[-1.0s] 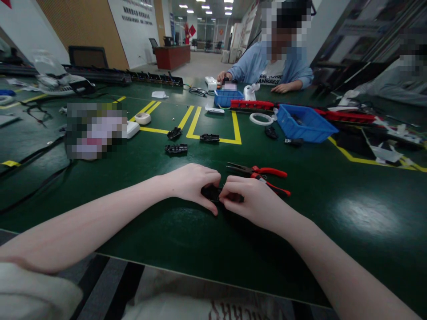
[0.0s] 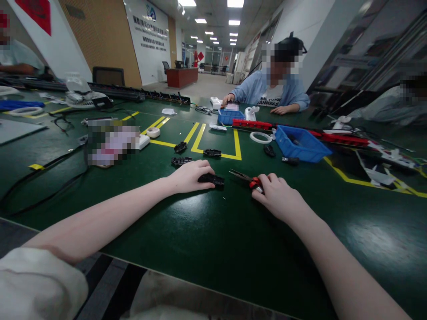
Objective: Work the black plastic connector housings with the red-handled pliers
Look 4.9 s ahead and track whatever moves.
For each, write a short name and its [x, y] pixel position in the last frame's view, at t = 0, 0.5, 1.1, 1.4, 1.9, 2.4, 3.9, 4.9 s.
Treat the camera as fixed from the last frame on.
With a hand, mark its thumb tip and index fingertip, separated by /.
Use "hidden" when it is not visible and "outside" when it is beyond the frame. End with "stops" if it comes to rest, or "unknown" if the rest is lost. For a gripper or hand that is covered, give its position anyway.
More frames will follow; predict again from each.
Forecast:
red-handled needle-nose pliers: [254, 182] [243, 181] [244, 183] [243, 184] [244, 185] [241, 183] [248, 185] [248, 187]
left hand: [214, 186]/[215, 176] [215, 187]/[218, 181] [215, 186]/[218, 183] [215, 185]/[217, 183] [215, 185]/[217, 182] [214, 183]/[217, 180] [219, 186]/[219, 184] [219, 186]/[221, 183]
right hand: [253, 188]/[257, 182] [239, 187]/[243, 180] [241, 193]/[243, 181] [241, 193]/[243, 181] [239, 192]/[245, 185] [239, 189]/[245, 182] [244, 193]/[251, 187] [246, 193]/[252, 189]

